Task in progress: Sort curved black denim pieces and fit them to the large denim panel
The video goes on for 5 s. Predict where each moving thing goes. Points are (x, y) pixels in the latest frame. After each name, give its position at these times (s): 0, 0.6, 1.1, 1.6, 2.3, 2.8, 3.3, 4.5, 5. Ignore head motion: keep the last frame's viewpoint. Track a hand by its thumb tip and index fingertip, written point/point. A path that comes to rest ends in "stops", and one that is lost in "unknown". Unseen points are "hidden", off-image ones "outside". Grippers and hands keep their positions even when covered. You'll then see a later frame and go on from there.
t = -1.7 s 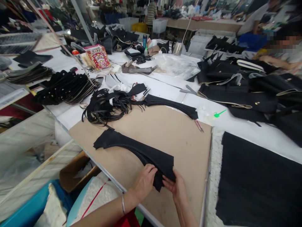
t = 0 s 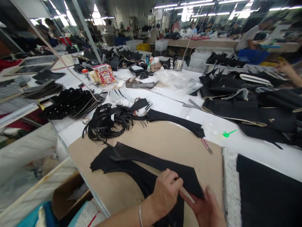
curved black denim piece: (158, 164) (165, 162) (167, 155) stops
curved black denim piece: hidden (147, 170) (147, 170) (147, 170) (149, 173) (150, 174) (151, 175) (157, 182) (157, 183)
left hand: (178, 182)/(181, 185) (140, 157)/(134, 150) (155, 167)/(157, 162) (164, 205)/(170, 205) (167, 206)/(166, 207) (166, 206)/(167, 208) (174, 219)/(177, 219) (144, 168)/(145, 167) (125, 165)/(124, 159)
right hand: (204, 185)/(193, 181) (197, 179)/(195, 179) (202, 187)/(201, 182) (175, 218)/(172, 214) (176, 217)/(172, 220) (176, 217)/(174, 220) (179, 207)/(174, 208) unknown

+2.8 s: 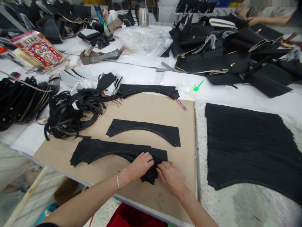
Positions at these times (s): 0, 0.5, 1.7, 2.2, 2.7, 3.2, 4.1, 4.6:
curved black denim piece: (122, 148) (120, 149) (133, 151) (136, 152) (140, 126) (142, 126) stops
left hand: (151, 165)/(152, 166) (157, 171)/(159, 170) (123, 144)/(125, 143) (102, 149)/(100, 144) (111, 128)/(110, 128) stops
right hand: (159, 169)/(158, 171) (160, 161)/(157, 163) unknown

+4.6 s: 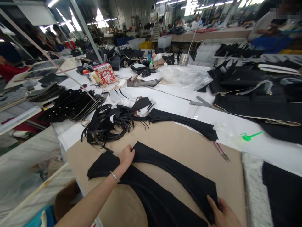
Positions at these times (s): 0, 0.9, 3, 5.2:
curved black denim piece: (153, 189) (153, 189) (170, 168) (171, 168)
left hand: (132, 150)/(132, 150) (165, 177)/(171, 170) (136, 155)/(133, 153) (130, 155)/(129, 156)
right hand: (208, 194)/(211, 201) (217, 202)/(214, 197) (211, 202)/(210, 200) (210, 200)/(212, 207)

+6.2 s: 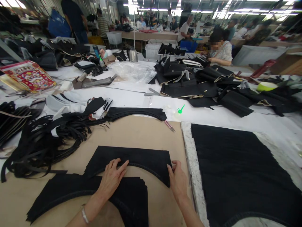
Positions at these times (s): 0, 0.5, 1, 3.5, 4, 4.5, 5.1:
curved black denim piece: (89, 185) (89, 185) (89, 185) (79, 214) (107, 198) (129, 162) (129, 160)
left hand: (123, 169)/(129, 161) (124, 169)/(129, 161) (123, 170)/(127, 160) (68, 197)/(78, 191) (50, 202)/(47, 195) (88, 167)/(86, 164) (91, 165)/(88, 168)
right hand: (171, 165)/(173, 164) (171, 165)/(171, 164) (164, 169)/(165, 166) unknown

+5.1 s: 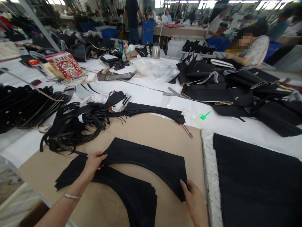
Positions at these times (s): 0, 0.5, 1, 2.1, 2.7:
left hand: (109, 155)/(106, 157) (107, 156)/(105, 158) (106, 157)/(105, 158) (128, 163)/(135, 155) (135, 169)/(141, 160)

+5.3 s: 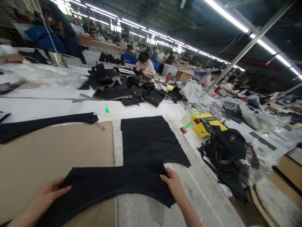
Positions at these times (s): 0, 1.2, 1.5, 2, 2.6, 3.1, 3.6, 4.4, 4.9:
curved black denim piece: (116, 184) (167, 170) (167, 171) (163, 172) (165, 170) (166, 168) (165, 172) (168, 171) (149, 173)
left hand: (77, 182)/(73, 182) (138, 179)/(133, 176) (136, 179)/(131, 174) (136, 180)/(133, 175) (133, 178)/(127, 174) (135, 177)/(126, 168) (134, 181)/(128, 167) (142, 187)/(148, 179) (121, 194)/(123, 189)
right hand: (163, 175)/(163, 175) (190, 161)/(190, 161) unknown

